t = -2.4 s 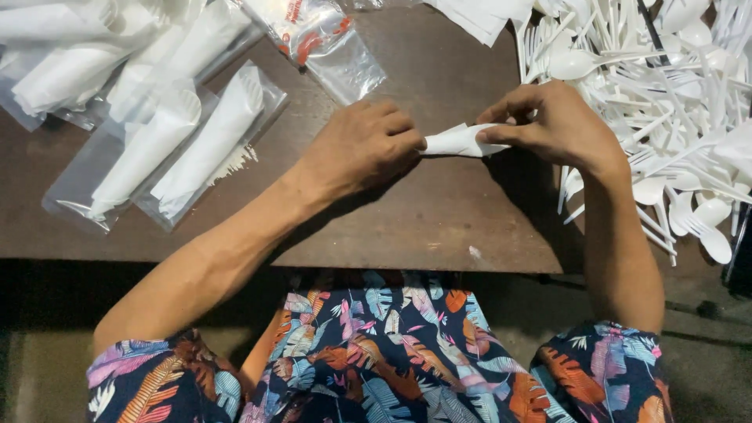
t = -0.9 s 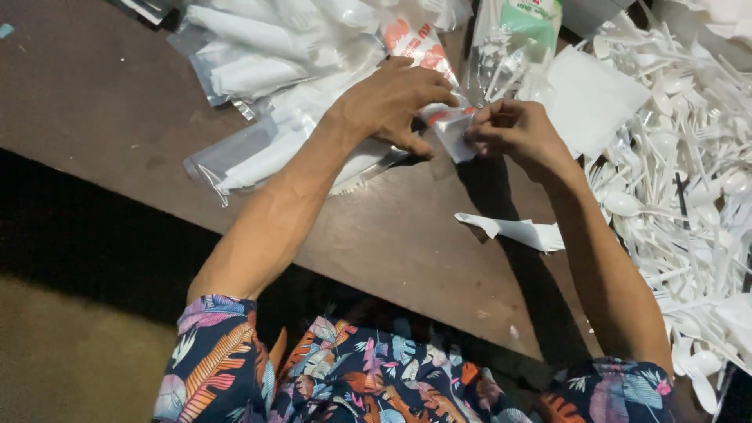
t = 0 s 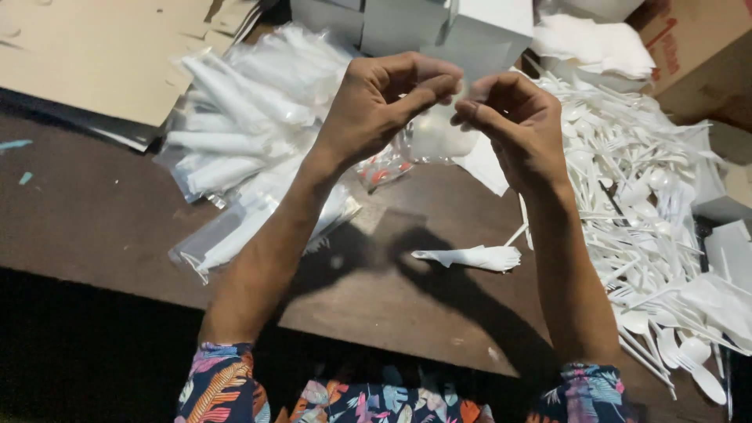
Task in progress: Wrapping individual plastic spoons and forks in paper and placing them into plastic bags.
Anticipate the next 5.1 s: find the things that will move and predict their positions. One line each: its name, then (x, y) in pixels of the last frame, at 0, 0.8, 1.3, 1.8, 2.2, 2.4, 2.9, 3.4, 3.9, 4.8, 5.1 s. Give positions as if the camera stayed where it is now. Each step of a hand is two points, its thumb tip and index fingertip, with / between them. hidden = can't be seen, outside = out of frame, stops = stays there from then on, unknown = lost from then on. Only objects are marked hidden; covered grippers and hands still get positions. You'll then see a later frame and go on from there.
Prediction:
small clear plastic bag: (437, 127) (515, 163) (529, 186) (539, 186) (544, 184) (535, 183) (530, 193) (444, 182) (431, 197) (415, 238) (449, 258)
left hand: (450, 90)/(459, 80) (499, 173)/(504, 136) (502, 189)/(517, 140) (512, 187)/(534, 142) (526, 179)/(552, 140) (500, 231)/(541, 137) (474, 208)/(484, 179) (399, 185)/(393, 172) (401, 199)/(398, 187) (391, 232)/(394, 216) (456, 246)/(450, 228)
right hand: (462, 111)/(472, 96) (536, 163)/(545, 133) (549, 195)/(548, 179) (522, 200)/(521, 185) (514, 198)/(516, 181) (518, 199)/(527, 163) (515, 205)/(520, 169) (487, 245)/(480, 235) (473, 264)/(467, 247) (484, 253)/(485, 242) (488, 264)/(487, 250)

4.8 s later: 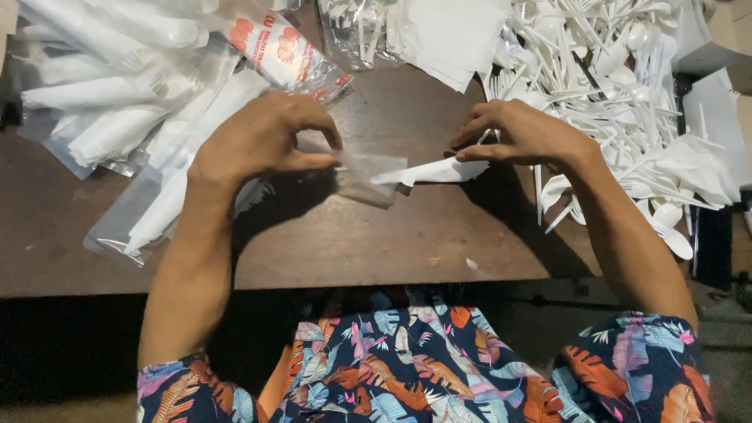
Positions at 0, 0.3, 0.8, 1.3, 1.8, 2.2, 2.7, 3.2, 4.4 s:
napkin-wrapped plastic spoon and fork: (432, 172) (435, 172) (453, 170) (472, 152) (449, 177) (459, 163) (495, 133) (473, 121) (473, 111)
small clear plastic bag: (355, 169) (395, 189) (395, 189) (395, 189) (395, 189) (395, 189) (395, 189) (395, 189) (359, 94)
left hand: (341, 163)/(340, 143) (417, 164)/(407, 144) (435, 180)/(422, 172) (454, 159)/(446, 139) (505, 131)/(463, 155) (484, 149)/(487, 130) (495, 143)/(512, 109) (452, 169)/(475, 104) (358, 89)/(335, 86)
right hand: (453, 164)/(454, 151) (460, 174)/(457, 158) (461, 177)/(464, 162) (487, 160)/(480, 150) (491, 179)/(482, 167) (506, 176)/(489, 162) (506, 151)/(489, 123) (499, 126)/(494, 110) (514, 114)/(513, 99)

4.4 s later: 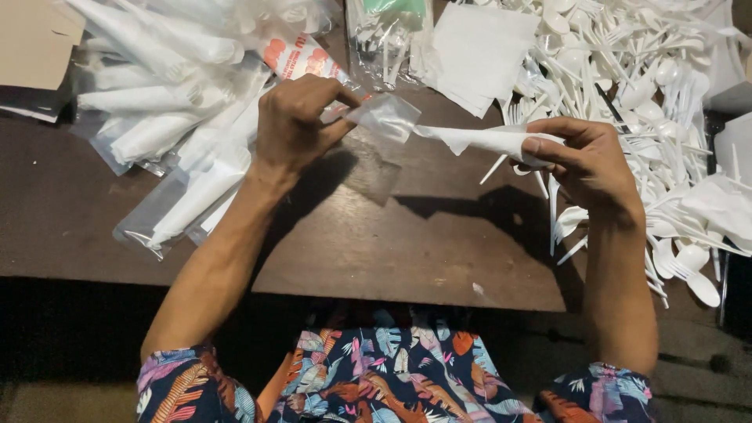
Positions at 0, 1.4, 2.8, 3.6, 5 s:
napkin-wrapped plastic spoon and fork: (488, 140) (445, 156) (450, 155) (442, 163) (422, 185)
small clear plastic bag: (374, 120) (385, 167) (469, 160) (461, 170) (440, 190)
left hand: (377, 113)/(354, 109) (411, 177)/(407, 155) (463, 166)/(465, 126) (460, 171)/(469, 149) (448, 174)/(465, 138)
right hand: (529, 146)/(529, 131) (473, 162)/(474, 139) (480, 158)/(487, 142) (478, 162)/(482, 148) (470, 172)/(473, 164)

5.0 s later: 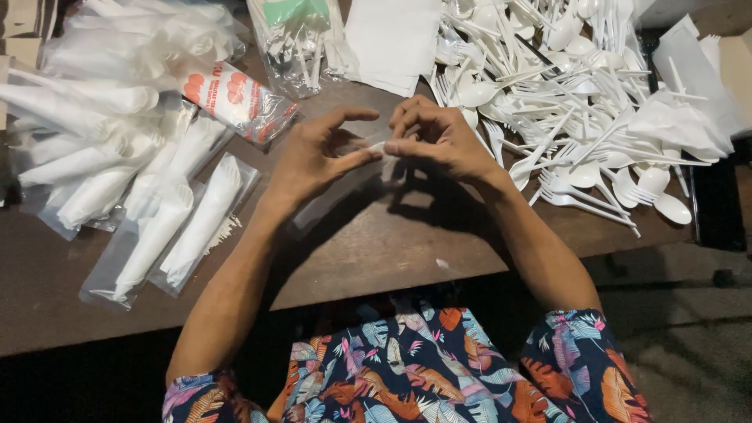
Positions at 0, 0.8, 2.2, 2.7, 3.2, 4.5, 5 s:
napkin-wrapped plastic spoon and fork: (347, 174) (334, 182) (333, 173) (323, 171) (262, 177) (294, 176) (298, 172)
small clear plastic bag: (347, 174) (334, 182) (331, 174) (322, 170) (262, 175) (293, 172) (297, 169)
white paper-wrapped toothpick: hidden hidden hidden hidden hidden (352, 106) (337, 123)
left hand: (370, 157)/(374, 118) (360, 150)/(358, 109) (350, 172)/(347, 124) (333, 167)/(323, 158) (279, 157)/(282, 152) (306, 154)/(306, 143) (309, 148)/(310, 141)
right hand: (389, 150)/(390, 141) (384, 158)/(384, 139) (382, 168)/(385, 123) (377, 140)/(377, 128) (331, 83)/(315, 71) (367, 93)/(378, 78) (353, 116)/(356, 104)

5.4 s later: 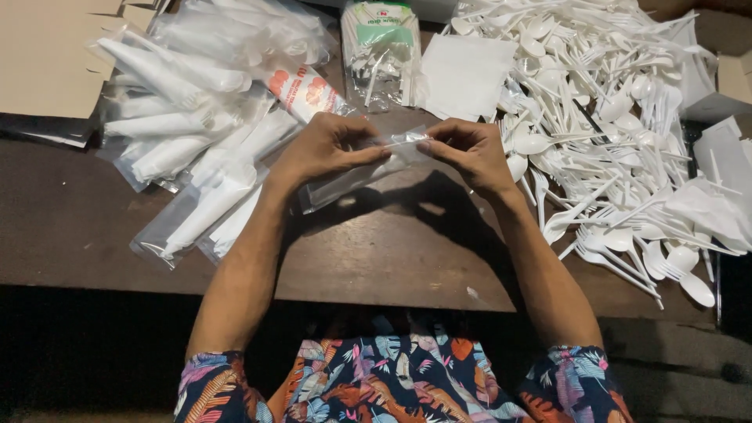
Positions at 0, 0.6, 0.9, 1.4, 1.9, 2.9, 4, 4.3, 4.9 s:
napkin-wrapped plastic spoon and fork: (365, 173) (364, 176) (372, 181) (374, 186) (374, 185) (406, 175) (449, 166) stops
small clear plastic bag: (365, 170) (365, 174) (372, 179) (374, 182) (374, 183) (406, 170) (446, 153) stops
left hand: (385, 154)/(384, 147) (389, 157)/(388, 151) (394, 163)/(395, 154) (397, 167)/(395, 153) (398, 168)/(396, 151) (410, 159)/(406, 158) (420, 203)/(425, 173) (429, 168)/(428, 167) (416, 189)/(428, 165)
right hand: (419, 148)/(421, 135) (409, 184)/(402, 150) (401, 189)/(396, 156) (400, 185)/(396, 158) (411, 173)/(405, 151) (437, 128)/(443, 119) (462, 116)/(494, 102) (451, 123)/(483, 105) (458, 118)/(487, 102)

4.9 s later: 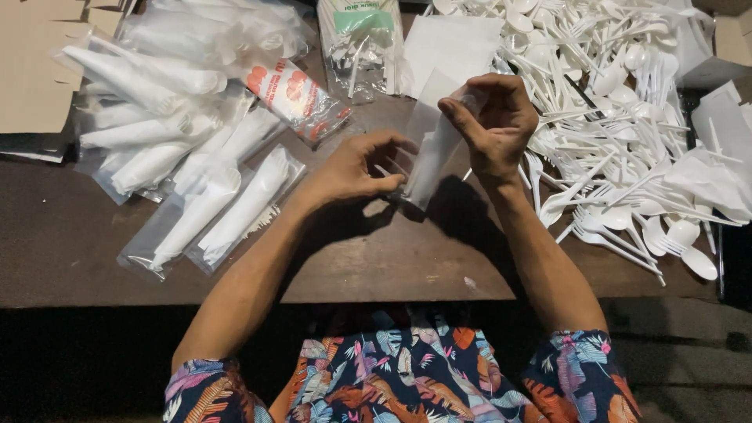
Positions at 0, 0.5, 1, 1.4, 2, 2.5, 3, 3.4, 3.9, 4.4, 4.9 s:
napkin-wrapped plastic spoon and fork: (431, 156) (434, 154) (426, 163) (425, 160) (385, 153) (385, 112) (259, 117) (190, 110) (127, 76) (115, 76) hidden
small clear plastic bag: (429, 145) (429, 144) (421, 153) (421, 151) (385, 151) (385, 111) (258, 116) (189, 108) (127, 76) (115, 76) hidden
left hand: (405, 180)/(415, 154) (419, 162)/(420, 156) (416, 155)/(418, 155) (424, 172)/(422, 148) (386, 159)/(383, 142) (343, 104)/(336, 104) (382, 154)/(375, 147) (323, 147)/(321, 140) (88, 98)/(86, 87) (41, 108)/(34, 57) (310, 92)/(305, 74)
right hand: (443, 103)/(471, 85) (440, 105)/(469, 86) (429, 115)/(457, 90) (428, 116)/(457, 91) (429, 132)/(432, 116) (455, 95)/(464, 84) (311, 89)/(323, 77) (235, 66)/(240, 62) (186, 43)/(190, 42) (304, 66)/(299, 54) (489, 45)/(510, 54)

